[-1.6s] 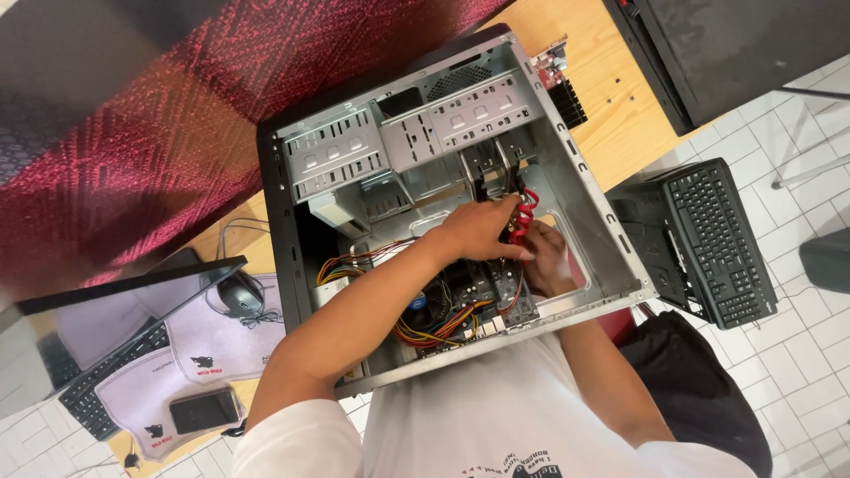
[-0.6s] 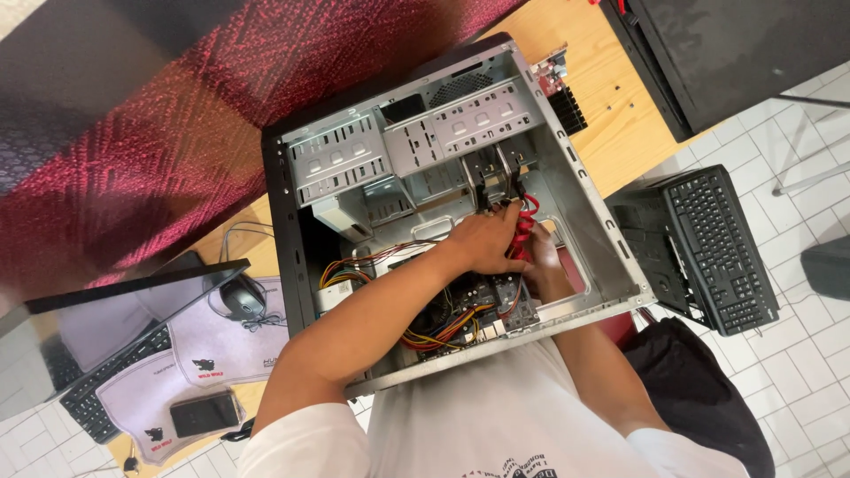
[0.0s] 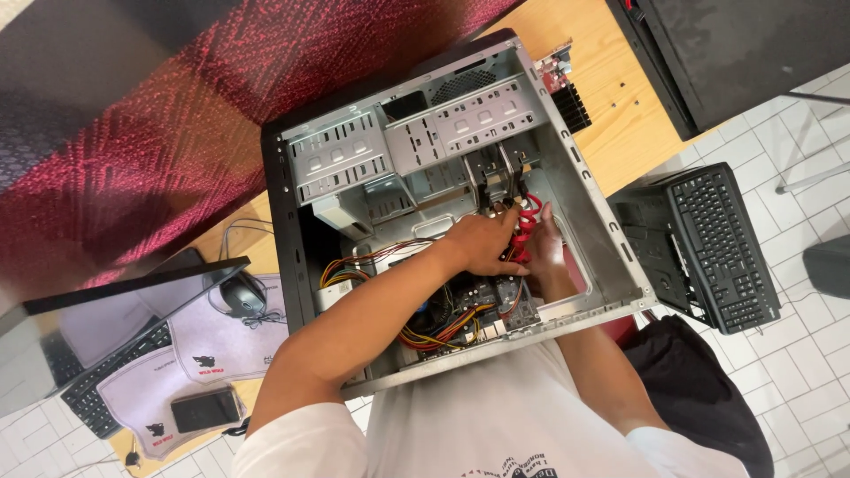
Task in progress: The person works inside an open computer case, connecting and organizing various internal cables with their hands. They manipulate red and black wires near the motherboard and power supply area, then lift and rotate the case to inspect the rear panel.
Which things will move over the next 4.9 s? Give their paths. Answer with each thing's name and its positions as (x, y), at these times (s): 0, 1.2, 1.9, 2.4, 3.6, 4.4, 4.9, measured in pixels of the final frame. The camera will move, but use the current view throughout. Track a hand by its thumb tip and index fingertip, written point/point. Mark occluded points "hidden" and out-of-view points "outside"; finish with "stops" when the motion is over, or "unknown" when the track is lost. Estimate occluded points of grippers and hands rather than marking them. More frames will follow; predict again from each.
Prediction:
left hand: (525, 273)/(518, 212) (531, 258)/(515, 198) (533, 252)/(513, 208) (532, 252)/(509, 211) (536, 253)/(515, 219) (535, 247)/(501, 216) (533, 251)/(508, 229)
right hand: (550, 200)/(514, 205) (539, 199)/(519, 207) (532, 225)/(519, 233) (530, 225)/(527, 238) (530, 238)/(523, 239) (535, 236)/(527, 233) (532, 236)/(529, 232)

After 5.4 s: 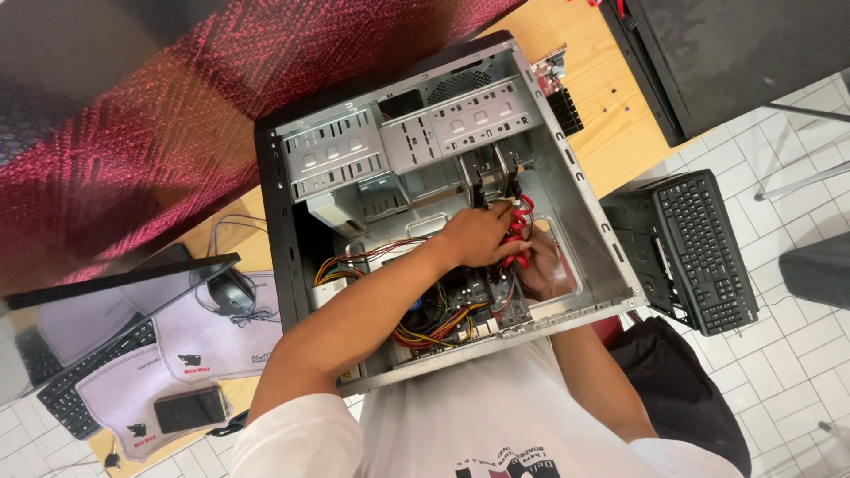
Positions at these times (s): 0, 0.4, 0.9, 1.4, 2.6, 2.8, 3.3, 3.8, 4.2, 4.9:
red SATA cable bundle: (519, 230) (518, 230) (519, 230) (519, 231) (517, 233) (516, 234) (516, 232) (512, 214) (510, 210) (494, 220)
left hand: (524, 247)/(510, 218) (527, 247)/(509, 219) (529, 248)/(509, 212) (529, 252)/(510, 227) (525, 248)/(514, 231) (524, 245)/(512, 229) (512, 272)/(509, 238) (512, 242)/(504, 216) (516, 231)/(496, 228) (481, 230)/(475, 226)
right hand: (526, 233)/(523, 235) (520, 227)/(520, 230) (523, 228)/(521, 230) (522, 222)/(513, 235) (536, 236)/(520, 243) (542, 250)/(518, 260) (532, 250)/(522, 258) (529, 233)/(520, 249) (525, 222)/(519, 228) (518, 225)/(503, 223)

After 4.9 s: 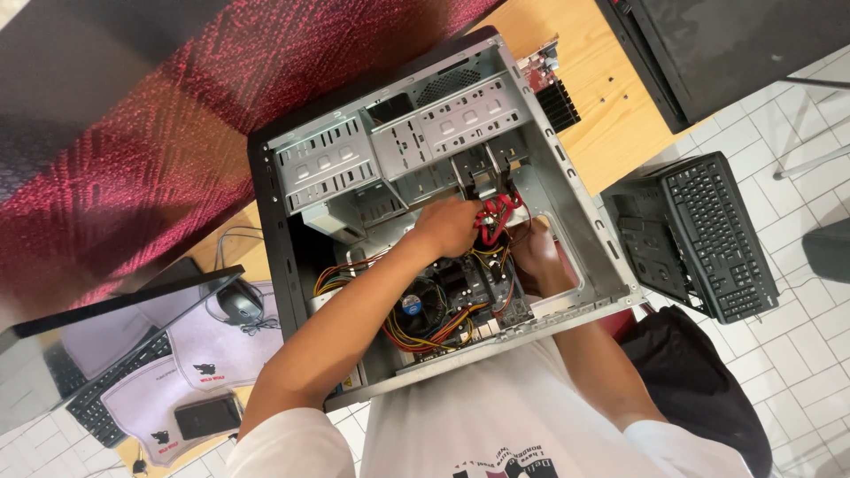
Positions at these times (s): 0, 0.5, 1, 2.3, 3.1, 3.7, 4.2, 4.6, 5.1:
red SATA cable bundle: (495, 216) (499, 212) (500, 204) (511, 195) (514, 197) (516, 196) (518, 202) stops
left hand: (480, 228)/(475, 225) (488, 228)/(475, 228) (501, 222)/(476, 229) (504, 214)/(491, 215) (496, 218)/(492, 223) (501, 208)/(497, 210) (503, 222)/(501, 216) (510, 222)/(506, 208) (505, 211)/(507, 201)
right hand: (521, 220)/(507, 218) (521, 220)/(520, 228) (520, 215)/(508, 210) (514, 223)/(511, 235) (507, 219)/(517, 228) (521, 241)/(523, 244) (523, 239)/(525, 246) (525, 255)/(528, 266) (515, 222)/(526, 231)

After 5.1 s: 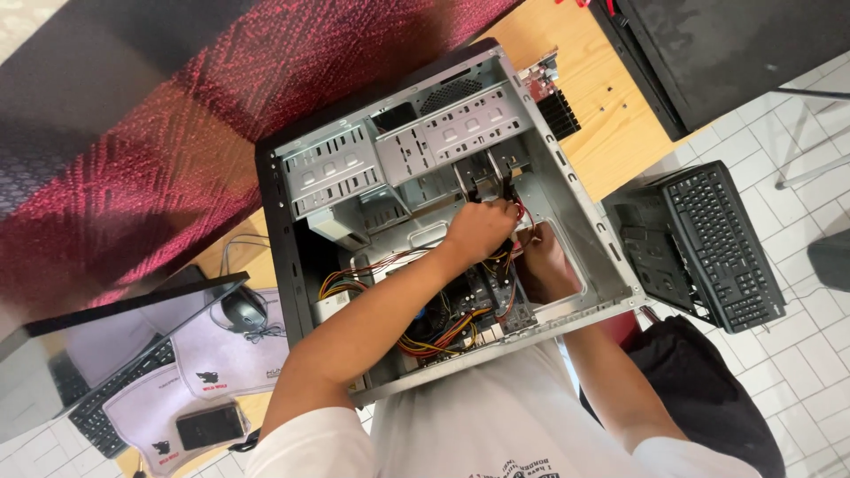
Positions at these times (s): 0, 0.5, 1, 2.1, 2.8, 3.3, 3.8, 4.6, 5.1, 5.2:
left hand: (506, 221)/(507, 211) (511, 210)/(514, 211) (513, 213)/(514, 214) (498, 241)/(491, 236) (507, 239)/(505, 214) (510, 240)/(507, 213) (474, 254)/(479, 229) (478, 244)/(488, 231) stops
right hand: (516, 232)/(527, 241) (525, 227)/(522, 237) (513, 226)/(512, 234) (520, 222)/(513, 227) (509, 237)/(512, 242) (515, 235)/(515, 239) (532, 271)/(534, 272) (530, 238)/(525, 228) (527, 231)/(529, 234) (528, 233)/(528, 237)

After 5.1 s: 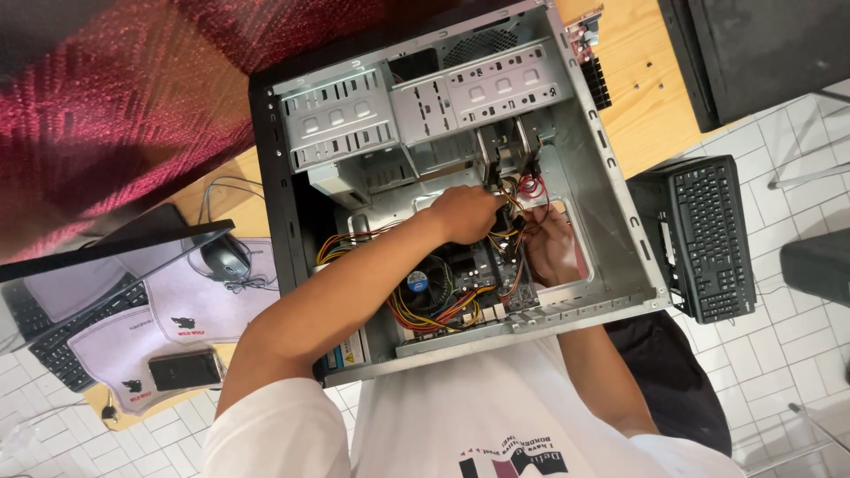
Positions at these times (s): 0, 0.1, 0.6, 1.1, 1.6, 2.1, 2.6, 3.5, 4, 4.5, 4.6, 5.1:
open computer case: (457, 202) (457, 202) (457, 202) (457, 202) (457, 202) (457, 202) (457, 202) (457, 202) (457, 202) (461, 208) (461, 205) (441, 185)
red SATA cable bundle: (531, 187) (531, 186) (530, 190) (530, 190) (529, 189) (529, 189) (531, 188) (532, 189) (518, 174) stops
multicolored power cable with black connector: (505, 219) (505, 217) (504, 220) (502, 218) (503, 215) (502, 216) (503, 216) (503, 217) (501, 215) (501, 207) (504, 207) (483, 201)
left hand: (493, 215)/(496, 209) (493, 216)/(496, 211) (489, 215)/(502, 204) (496, 205)/(497, 204) (491, 207)/(497, 196) (488, 210)/(496, 197) (493, 212)/(495, 198) (498, 211)/(492, 201) (495, 206)/(482, 206) (483, 196)/(466, 195) (483, 195)/(467, 193) (467, 204)/(460, 195)
right hand: (536, 209)/(537, 213) (537, 211)/(537, 216) (540, 221)/(539, 221) (530, 216)/(518, 212) (524, 236)/(511, 215) (529, 233)/(514, 211) (531, 231)/(516, 212) (526, 229)/(515, 215) (550, 229)/(525, 220) (621, 260)/(590, 247) (614, 256)/(591, 247) (598, 198)/(582, 193)

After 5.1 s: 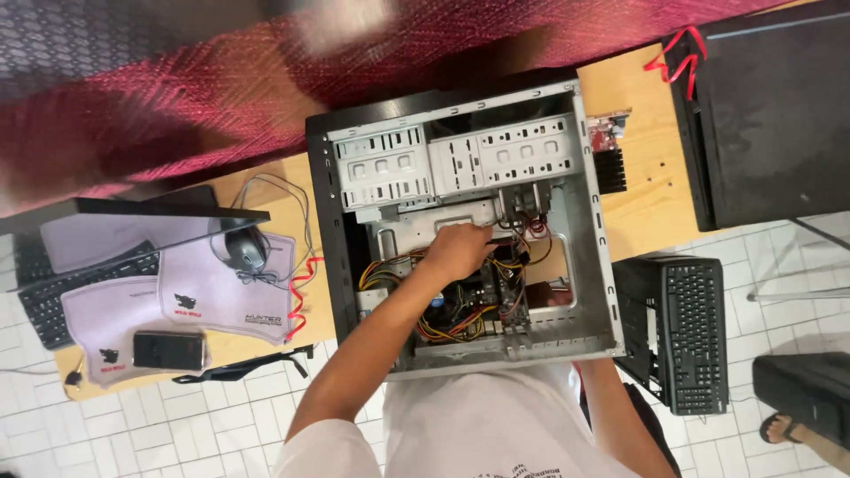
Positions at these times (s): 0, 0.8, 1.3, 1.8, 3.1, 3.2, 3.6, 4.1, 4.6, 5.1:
left hand: (491, 249)/(485, 240) (490, 228)/(487, 230) (503, 244)/(499, 243) (501, 237)/(499, 237) (495, 255)/(505, 233) (495, 255)/(503, 233) (488, 253)/(491, 229) stops
right hand: (603, 271)/(590, 263) (611, 306)/(601, 299) (666, 282)/(647, 280) (503, 258)/(504, 250) (509, 248)/(511, 245) (511, 247)/(512, 244) (513, 244)/(514, 241) (512, 246)/(513, 243) (509, 246)/(511, 245) (508, 249)/(512, 250)

